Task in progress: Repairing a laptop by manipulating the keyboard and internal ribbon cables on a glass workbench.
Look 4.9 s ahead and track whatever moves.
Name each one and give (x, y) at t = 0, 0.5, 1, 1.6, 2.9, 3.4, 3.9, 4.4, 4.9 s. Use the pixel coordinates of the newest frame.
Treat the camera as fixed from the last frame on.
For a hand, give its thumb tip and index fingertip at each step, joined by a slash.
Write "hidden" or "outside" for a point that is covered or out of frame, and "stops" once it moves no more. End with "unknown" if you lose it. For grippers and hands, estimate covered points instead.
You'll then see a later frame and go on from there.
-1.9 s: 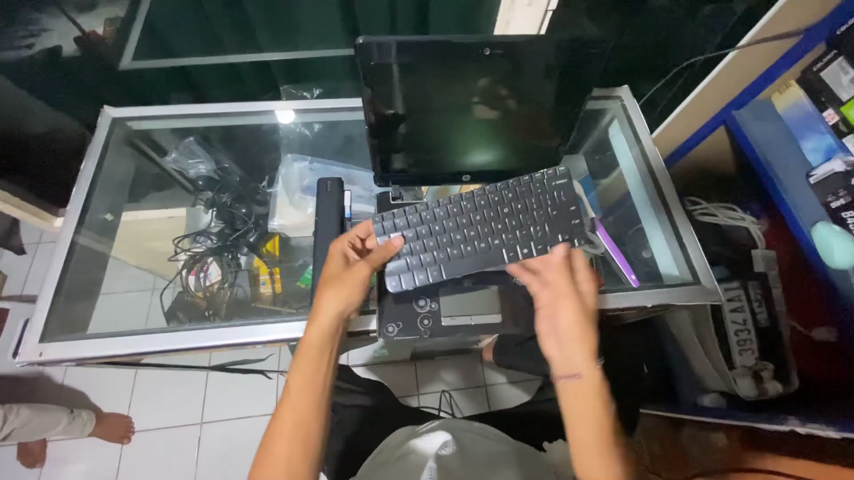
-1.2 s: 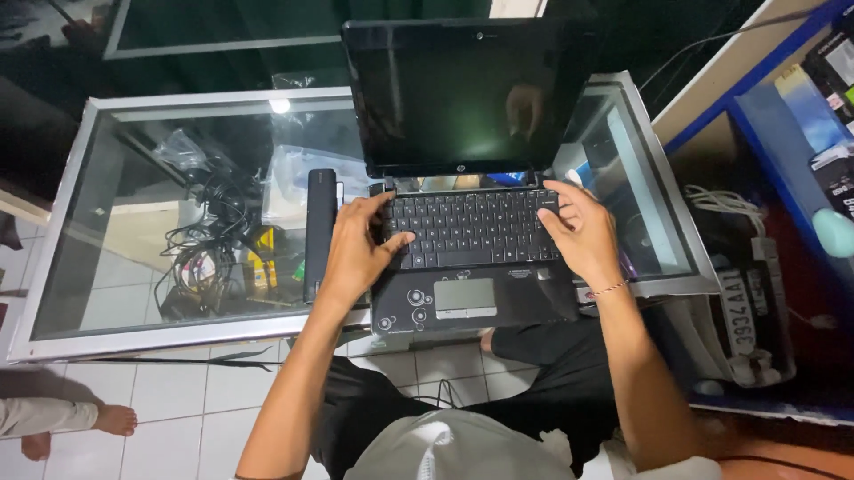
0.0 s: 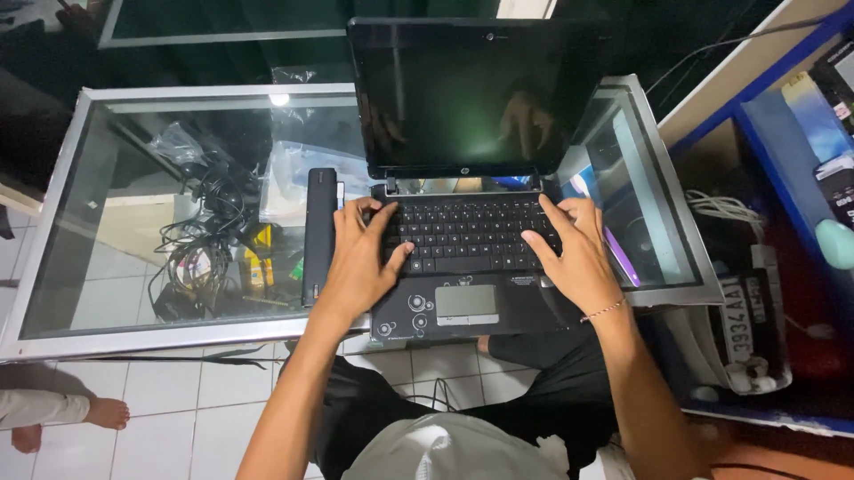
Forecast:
black laptop keyboard: (472, 235) (472, 236) (473, 236) (473, 234) (484, 199) (484, 192) (480, 184) (489, 192) (588, 208)
left hand: (409, 249)/(396, 210) (443, 256)/(420, 214) (441, 262)/(420, 218) (428, 277)/(416, 204) (408, 197)/(407, 184) (409, 202)/(410, 188) (404, 195)/(404, 171) (405, 200)/(402, 189) (397, 235)/(407, 236)
right hand: (528, 236)/(542, 200) (514, 236)/(527, 207) (508, 251)/(528, 211) (523, 238)/(522, 198) (546, 197)/(561, 192) (500, 212)/(509, 197) (487, 244)/(482, 238) (560, 192)/(573, 178) (678, 220)/(681, 210)

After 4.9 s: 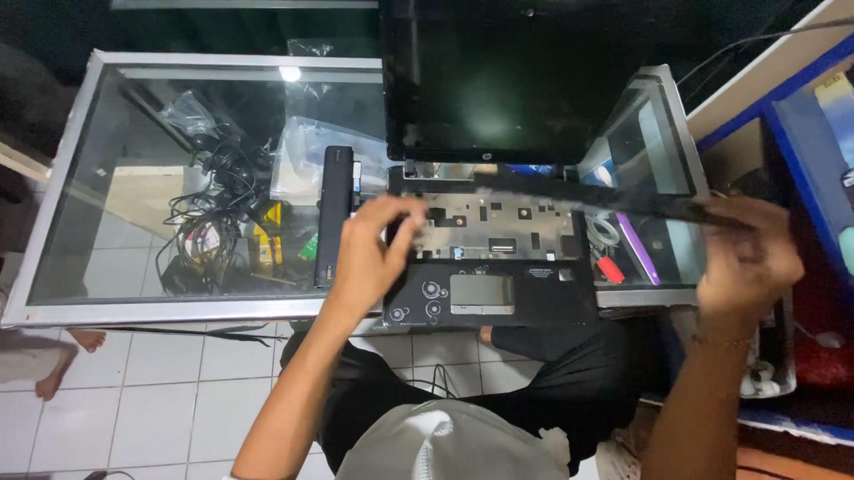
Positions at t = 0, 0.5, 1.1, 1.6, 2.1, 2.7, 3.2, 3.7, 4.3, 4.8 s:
black laptop keyboard: (611, 200) (708, 221) (668, 214) (657, 213) stops
left hand: (415, 218)/(425, 219) (445, 270)/(446, 248) (447, 261)/(453, 244) (445, 253)/(451, 249) (446, 259)/(453, 257) (449, 271)/(458, 261) stops
right hand: (708, 217)/(713, 207) (784, 282)/(798, 274) (710, 282)/(719, 279) (691, 296)/(680, 267) (504, 243)/(499, 241) (466, 240)/(464, 244) (460, 245)/(468, 247) (463, 247)/(469, 249) (459, 244)/(462, 246) (462, 246)/(462, 247)

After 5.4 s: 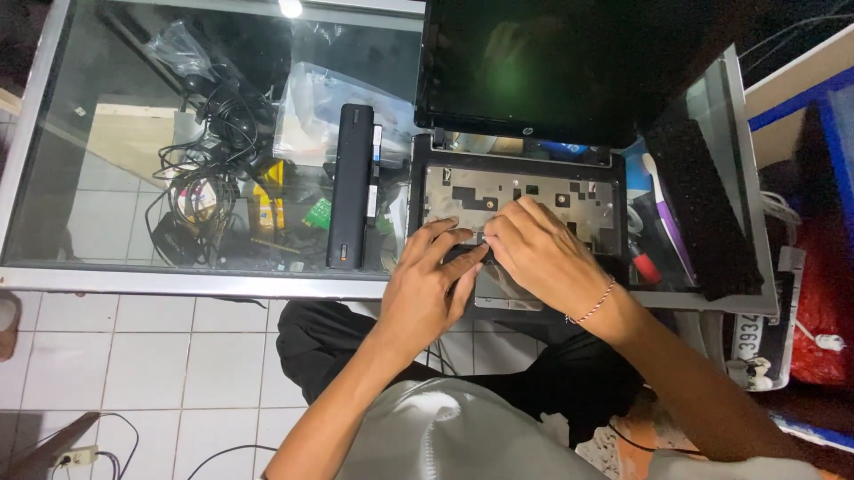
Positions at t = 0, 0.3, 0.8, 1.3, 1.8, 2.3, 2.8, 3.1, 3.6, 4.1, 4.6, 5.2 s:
left hand: (475, 266)/(487, 255) (474, 266)/(487, 253) (475, 266)/(485, 255) (477, 264)/(484, 242) (480, 266)/(489, 243) (475, 239)/(477, 241) (474, 243)/(473, 243) (475, 244)/(474, 244) (480, 245)/(479, 248) (480, 245)/(477, 249) (476, 263)/(486, 255) (457, 248)/(468, 235)
right hand: (489, 233)/(495, 239) (498, 238)/(501, 240) (499, 239)/(499, 237) (503, 242)/(493, 239) (506, 246)/(491, 240) (493, 236)/(495, 236) (488, 237)/(490, 236) (490, 238)/(491, 238) (496, 237)/(498, 238) (503, 244)/(494, 241) (501, 249)/(493, 243) (496, 239)/(491, 231)

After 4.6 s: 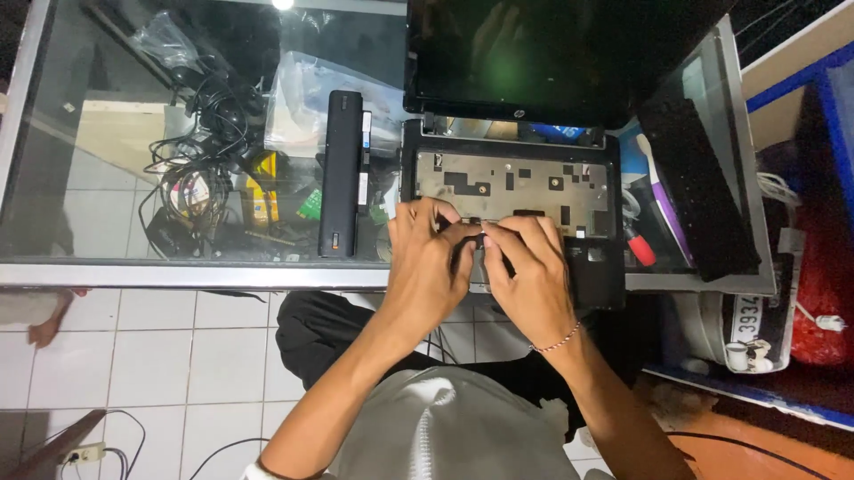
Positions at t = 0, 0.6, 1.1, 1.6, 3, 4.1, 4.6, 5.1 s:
left hand: (466, 249)/(476, 240) (445, 234)/(456, 221) (442, 235)/(453, 223) (449, 236)/(460, 220) (471, 236)/(471, 239) (473, 233)/(474, 235) (475, 233)/(480, 229) (468, 214)/(469, 206)
right hand: (491, 234)/(482, 229) (485, 224)/(480, 216) (481, 222)/(469, 226) (486, 225)/(477, 225) (487, 223)/(485, 219) (502, 239)/(483, 219) (491, 227)/(486, 216) (496, 225)/(489, 213)

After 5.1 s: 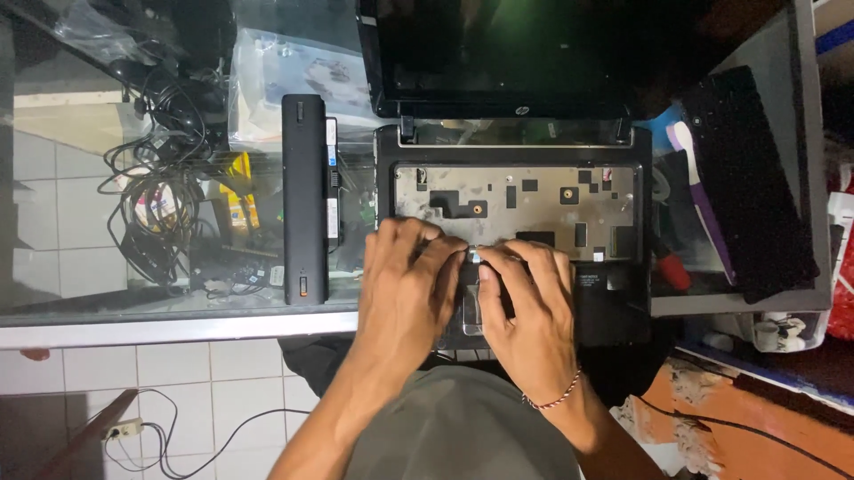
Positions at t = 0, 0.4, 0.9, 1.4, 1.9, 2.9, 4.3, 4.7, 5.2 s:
right hand: (490, 266)/(481, 250) (485, 266)/(484, 257) (483, 266)/(478, 260) (485, 264)/(475, 258) (487, 268)/(471, 260) (494, 294)/(468, 264) (490, 282)/(472, 257) (495, 284)/(472, 257) (488, 281)/(474, 257)

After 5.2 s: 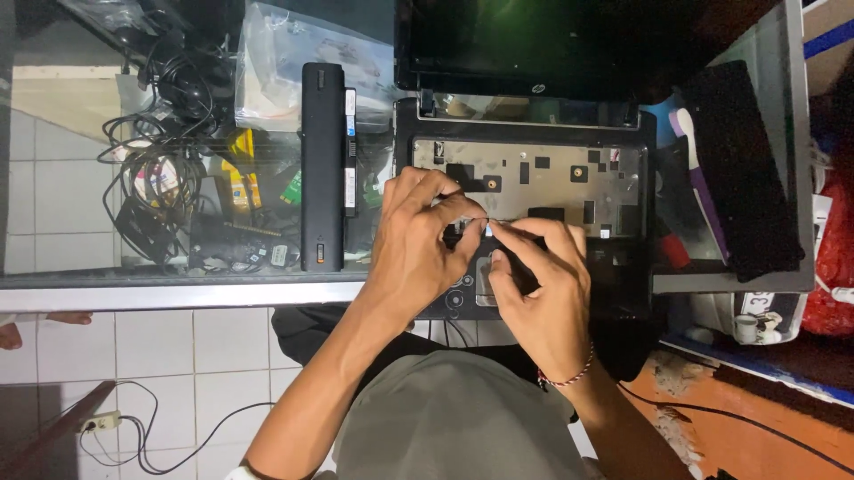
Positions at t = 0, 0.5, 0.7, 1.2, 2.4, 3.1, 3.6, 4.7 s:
right hand: (502, 252)/(490, 226) (503, 254)/(493, 227) (502, 253)/(492, 226) (501, 253)/(495, 224) (513, 245)/(492, 231) (512, 241)/(493, 231) (508, 234)/(501, 226) (493, 231)/(494, 223)

